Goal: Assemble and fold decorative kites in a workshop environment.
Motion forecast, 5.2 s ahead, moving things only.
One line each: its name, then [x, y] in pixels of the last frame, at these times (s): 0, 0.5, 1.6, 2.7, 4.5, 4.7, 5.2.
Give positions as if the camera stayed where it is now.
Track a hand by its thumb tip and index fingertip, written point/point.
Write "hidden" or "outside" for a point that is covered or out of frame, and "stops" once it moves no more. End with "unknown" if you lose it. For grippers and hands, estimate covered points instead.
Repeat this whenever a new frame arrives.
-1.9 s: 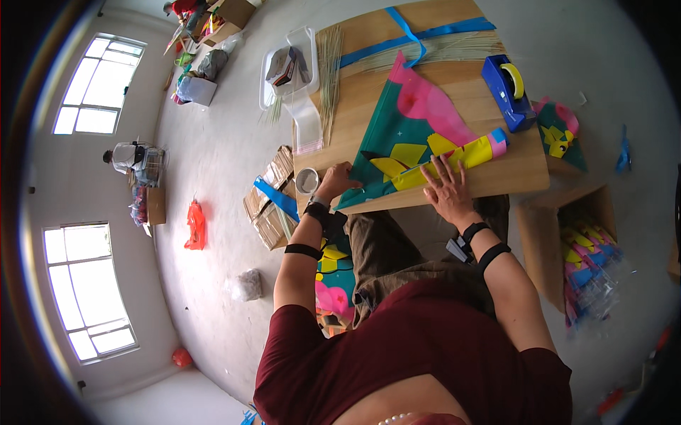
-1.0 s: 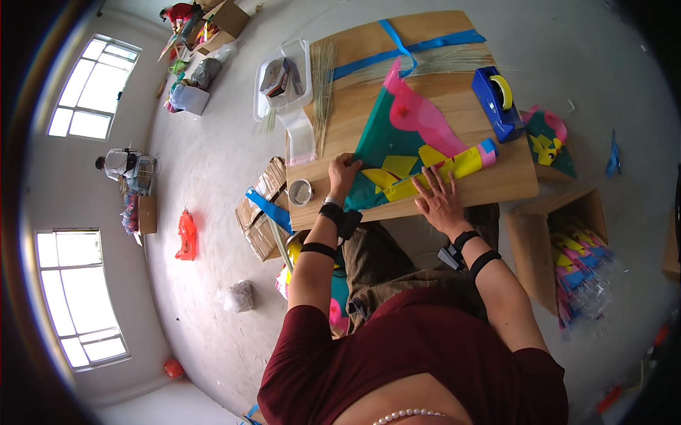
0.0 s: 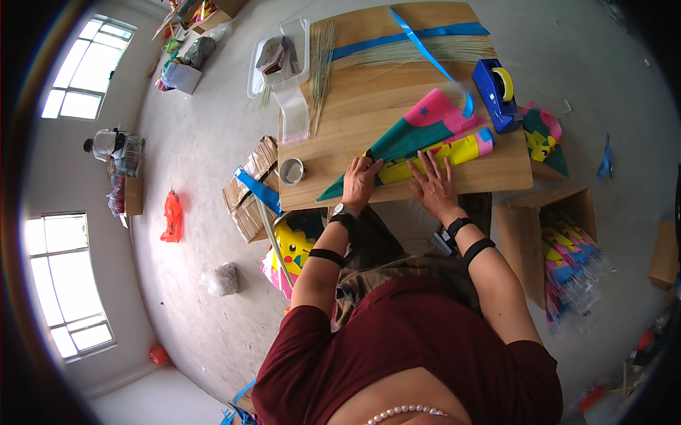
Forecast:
left hand: [372, 173]/[382, 160] [374, 176]/[386, 162] [382, 180]/[386, 160] [331, 190]/[332, 184] [345, 179]/[339, 178] [335, 186]/[332, 184] [403, 179]/[397, 153]
right hand: [413, 185]/[409, 161] [413, 185]/[409, 160] [415, 167]/[411, 143] unknown

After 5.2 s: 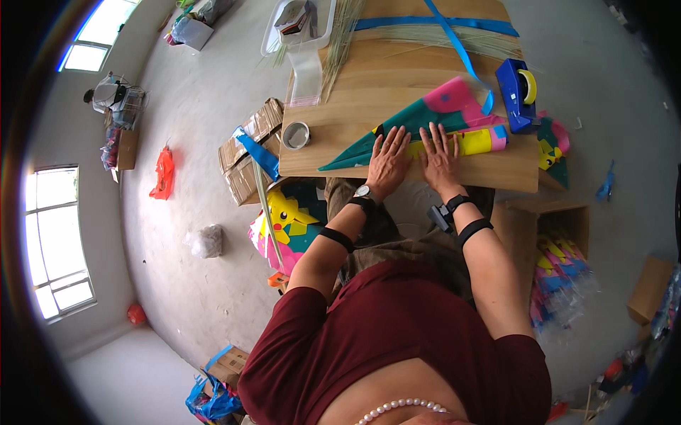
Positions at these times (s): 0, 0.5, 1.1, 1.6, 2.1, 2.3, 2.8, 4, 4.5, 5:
blue ribbon tail: [459, 48] [459, 48] [459, 48] [459, 48] [464, 55] [465, 55] [514, 48] [356, 86] [392, 140] [389, 139]
left hand: [409, 160]/[408, 134] [410, 159]/[408, 135] [425, 153]/[427, 129] [423, 155]/[428, 133] [423, 157]/[430, 133] [423, 158]/[429, 133] [423, 158]/[429, 133] [429, 146]/[434, 126] [426, 152]/[430, 133] [427, 156]/[429, 133]
right hand: [422, 152]/[422, 128] [420, 152]/[421, 128] [427, 154]/[431, 126] [487, 98]/[497, 81] [481, 83]/[480, 87] [485, 75]/[479, 77] [521, 16]/[512, 13] [350, 101]/[346, 96] [349, 133]/[346, 122] [341, 137]/[338, 129]

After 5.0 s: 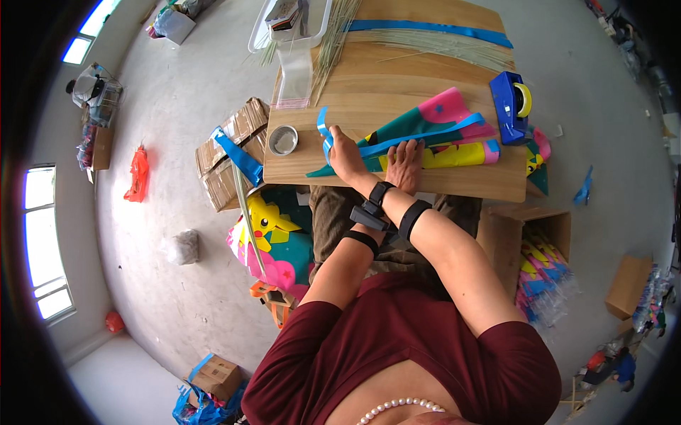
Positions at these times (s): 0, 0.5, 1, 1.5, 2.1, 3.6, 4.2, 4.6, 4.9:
blue ribbon tail: [381, 147] [381, 147] [380, 147] [377, 148] [400, 122] [423, 134] [419, 135] [430, 132] [430, 131]
right hand: [330, 143]/[327, 134] [332, 142]/[330, 133] [328, 149]/[324, 141] [326, 150]/[321, 142] [410, 97]/[408, 90] [450, 120]/[456, 118] [437, 135]/[433, 119] [427, 156]/[425, 133] [424, 155]/[424, 133]

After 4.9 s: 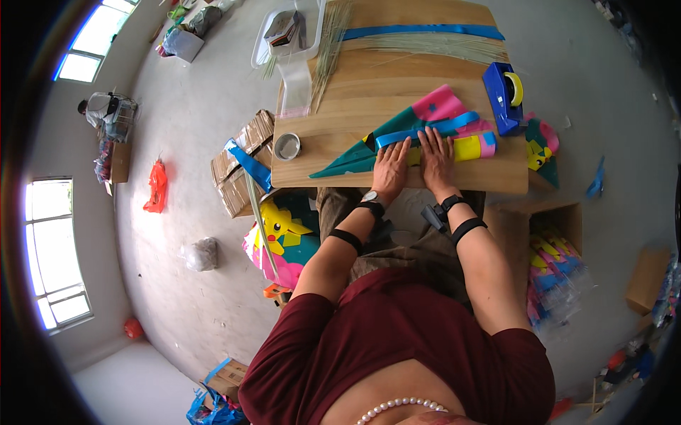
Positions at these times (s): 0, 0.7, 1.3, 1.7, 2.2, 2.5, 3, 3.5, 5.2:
teal, pink and yellow kite: [415, 139] [413, 139] [412, 138] [413, 144] [411, 145] [410, 147] [413, 146] [413, 146] [413, 155]
blue ribbon tail: [426, 129] [429, 128] [432, 128] [444, 125] hidden hidden hidden hidden hidden
left hand: [405, 162]/[408, 138] [386, 144]/[386, 143] [376, 145]/[365, 132] [373, 147]/[381, 136] [380, 164]/[387, 142] [386, 166]/[389, 144] [388, 166]/[391, 144] [386, 165]/[389, 146] [383, 180]/[395, 163]

